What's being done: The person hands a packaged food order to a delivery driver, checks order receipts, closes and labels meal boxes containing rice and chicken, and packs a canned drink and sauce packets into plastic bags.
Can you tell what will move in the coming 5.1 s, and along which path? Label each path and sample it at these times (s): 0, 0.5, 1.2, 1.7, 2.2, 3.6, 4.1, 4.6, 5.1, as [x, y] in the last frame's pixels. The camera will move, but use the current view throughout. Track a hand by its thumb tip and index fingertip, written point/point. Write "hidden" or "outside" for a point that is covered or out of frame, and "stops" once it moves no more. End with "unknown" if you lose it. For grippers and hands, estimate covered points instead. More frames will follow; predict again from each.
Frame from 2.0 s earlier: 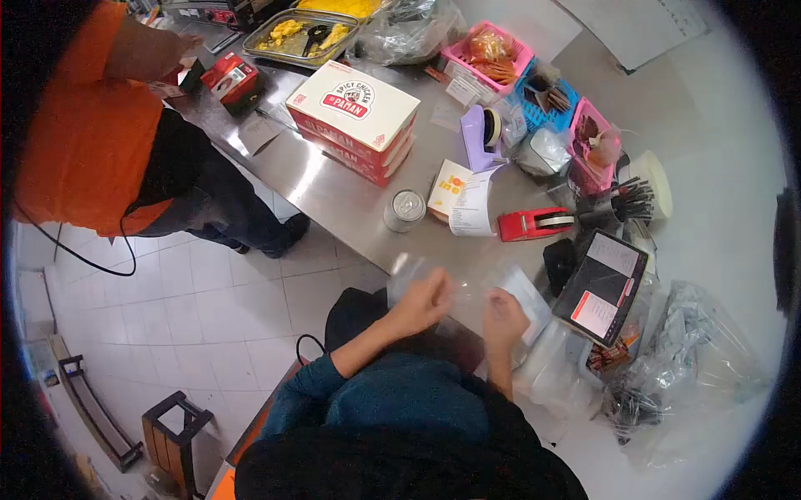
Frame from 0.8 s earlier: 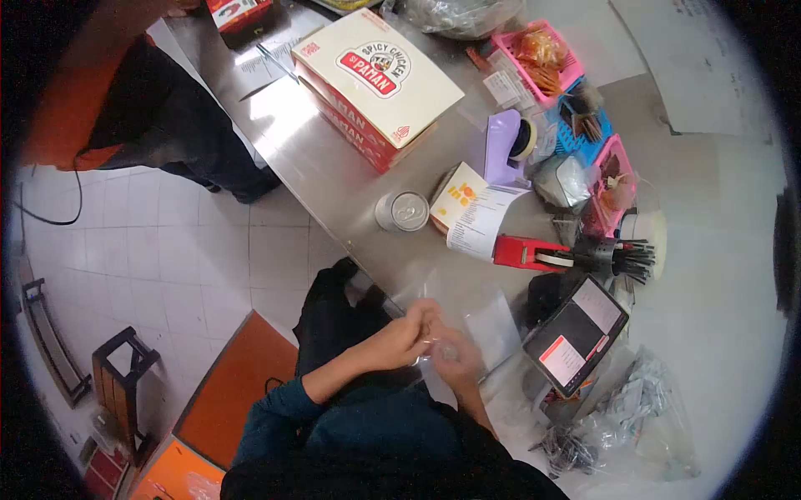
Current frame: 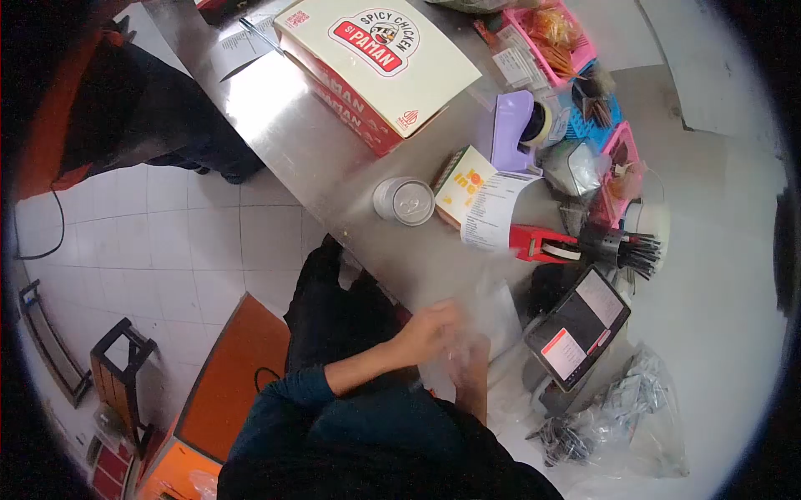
clear plastic bag: [469, 319] [466, 319] [473, 324] [447, 296] [436, 291] [479, 330] [472, 354] [462, 359] [459, 348]
silver drink can: [405, 201] [405, 201] [405, 201] [410, 199] [450, 288] [457, 327] [436, 355] [443, 357] [442, 346]
left hand: [457, 342]/[454, 329] [419, 308]/[426, 299] [394, 251]/[367, 199] [423, 211]/[391, 169] [453, 313]/[453, 278] [428, 340]/[424, 328] [437, 417]/[446, 399] [507, 373]/[510, 323] [495, 356]/[498, 336]
right hand: [443, 348]/[452, 340] [516, 325]/[520, 331] [489, 327]/[497, 314] [476, 299]/[485, 274] [478, 273]/[465, 263] [508, 352]/[516, 328] [544, 296]/[550, 284] [499, 331]/[522, 285] [479, 322]/[510, 296]

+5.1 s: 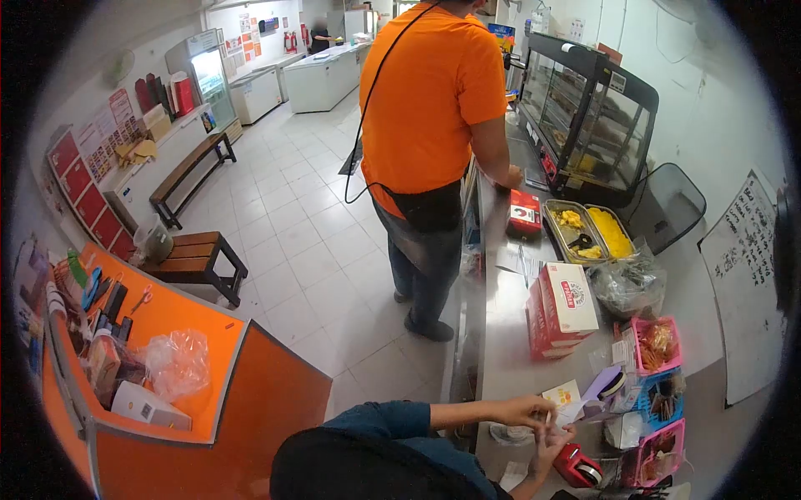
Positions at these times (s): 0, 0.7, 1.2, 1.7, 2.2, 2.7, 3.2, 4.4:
left hand: [544, 431]/[550, 423] [536, 423]/[536, 417] [529, 426]/[534, 423] [538, 418]/[538, 414] [535, 422]/[537, 417] [533, 423]/[532, 420] [533, 428]/[533, 425] [514, 424]/[515, 423]
right hand: [537, 429]/[561, 422] [538, 433]/[545, 427] [549, 433]/[555, 429] [547, 431]/[564, 425] [542, 431]/[557, 427] [545, 443]/[554, 435] [531, 447]/[545, 444] [560, 454]/[559, 449]

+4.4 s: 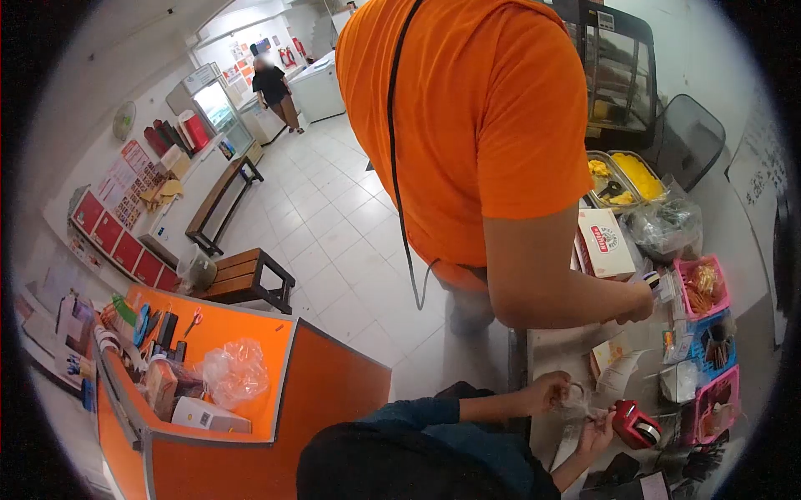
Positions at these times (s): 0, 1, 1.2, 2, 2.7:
clear plastic bag: [576, 404] [573, 420] [583, 413] [589, 419] [575, 386]
silver drink can: [569, 397] [562, 419] hidden hidden [573, 389]
left hand: [564, 383]/[566, 382] [585, 403]/[592, 403] [581, 415]/[593, 405] [593, 435]/[615, 401] [576, 372]/[592, 355]
right hand: [614, 412]/[614, 407] [579, 418]/[607, 401] [587, 414]/[612, 401] [563, 431]/[586, 419] [565, 380]/[587, 378]

